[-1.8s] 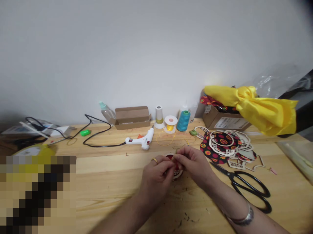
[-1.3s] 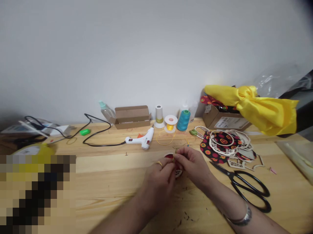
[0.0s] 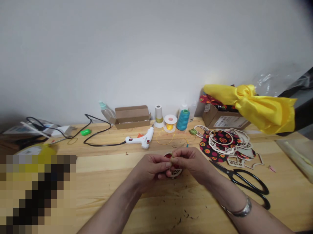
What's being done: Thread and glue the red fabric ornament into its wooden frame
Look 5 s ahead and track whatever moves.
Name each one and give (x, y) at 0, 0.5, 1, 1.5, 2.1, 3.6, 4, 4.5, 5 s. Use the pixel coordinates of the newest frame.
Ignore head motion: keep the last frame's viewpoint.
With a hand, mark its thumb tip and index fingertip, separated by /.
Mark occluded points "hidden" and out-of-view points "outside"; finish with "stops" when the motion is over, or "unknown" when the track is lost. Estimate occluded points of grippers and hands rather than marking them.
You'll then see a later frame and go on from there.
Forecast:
left hand: (173, 164)/(175, 166) (173, 162)/(173, 169) (175, 166)/(174, 168) (170, 155)/(170, 158) (169, 155)/(171, 157) (172, 157)/(172, 166) (174, 159)/(173, 168) (176, 163)/(177, 169) (175, 161)/(176, 167)
right hand: (171, 159)/(173, 163) (173, 160)/(174, 161) (173, 162)/(174, 163) (173, 157)/(172, 158) (171, 165)/(170, 167) (171, 160)/(175, 150) (174, 148)/(171, 160) (172, 159)/(174, 160) (174, 150)/(173, 161)

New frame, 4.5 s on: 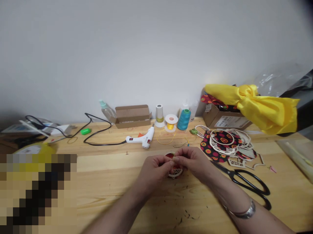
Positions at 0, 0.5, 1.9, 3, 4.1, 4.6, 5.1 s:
left hand: (177, 163)/(178, 169) (176, 161)/(177, 167) (177, 159)/(176, 166) (175, 163)/(178, 165) (170, 156)/(170, 150) (173, 163)/(179, 157) (175, 162)/(175, 163)
right hand: (173, 159)/(175, 160) (175, 150)/(174, 161) (175, 160)/(174, 161) (176, 155)/(179, 159) (177, 155)/(177, 160) (176, 158)/(174, 163) (174, 157)/(172, 159)

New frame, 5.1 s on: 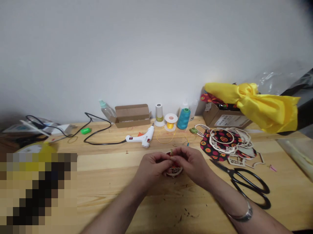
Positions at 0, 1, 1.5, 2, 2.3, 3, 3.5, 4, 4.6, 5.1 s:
left hand: (174, 161)/(175, 162) (175, 160)/(175, 162) (177, 163)/(176, 168) (173, 157)/(172, 164) (173, 158)/(172, 164) (171, 155)/(172, 160) stops
right hand: (174, 156)/(172, 158) (173, 152)/(172, 158) (174, 150)/(172, 158) (172, 158)/(171, 153) (172, 158)/(171, 157) (174, 156)/(177, 159) stops

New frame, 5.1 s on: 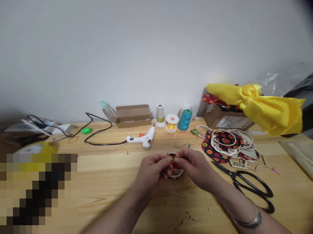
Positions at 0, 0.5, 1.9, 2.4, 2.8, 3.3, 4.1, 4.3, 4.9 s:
right hand: (176, 159)/(177, 164) (177, 153)/(175, 157) (176, 152)/(177, 160) (172, 165)/(174, 154) (176, 152)/(174, 153) (174, 159)/(172, 156) (173, 160)/(175, 161) (174, 159)/(176, 163) (172, 162)/(172, 155)

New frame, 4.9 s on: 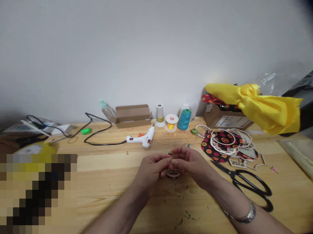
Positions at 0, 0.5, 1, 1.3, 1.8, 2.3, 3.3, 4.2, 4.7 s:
right hand: (171, 161)/(172, 154) (172, 164)/(171, 153) (171, 159)/(171, 156) (172, 159)/(172, 156) (172, 157)/(171, 156) (172, 159)/(172, 156) (171, 160)/(174, 156) (175, 158)/(177, 156) (175, 157)/(178, 156)

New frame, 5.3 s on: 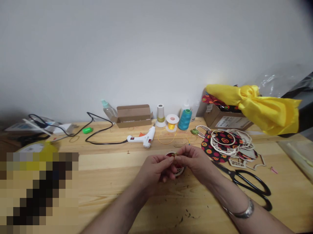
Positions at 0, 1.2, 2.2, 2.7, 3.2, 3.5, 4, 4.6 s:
left hand: (175, 157)/(177, 167) (174, 158)/(174, 162) (175, 159)/(176, 163) (176, 163)/(180, 166) (173, 157)/(175, 155) (174, 157)/(177, 156) (173, 158)/(177, 155) (173, 159)/(179, 160)

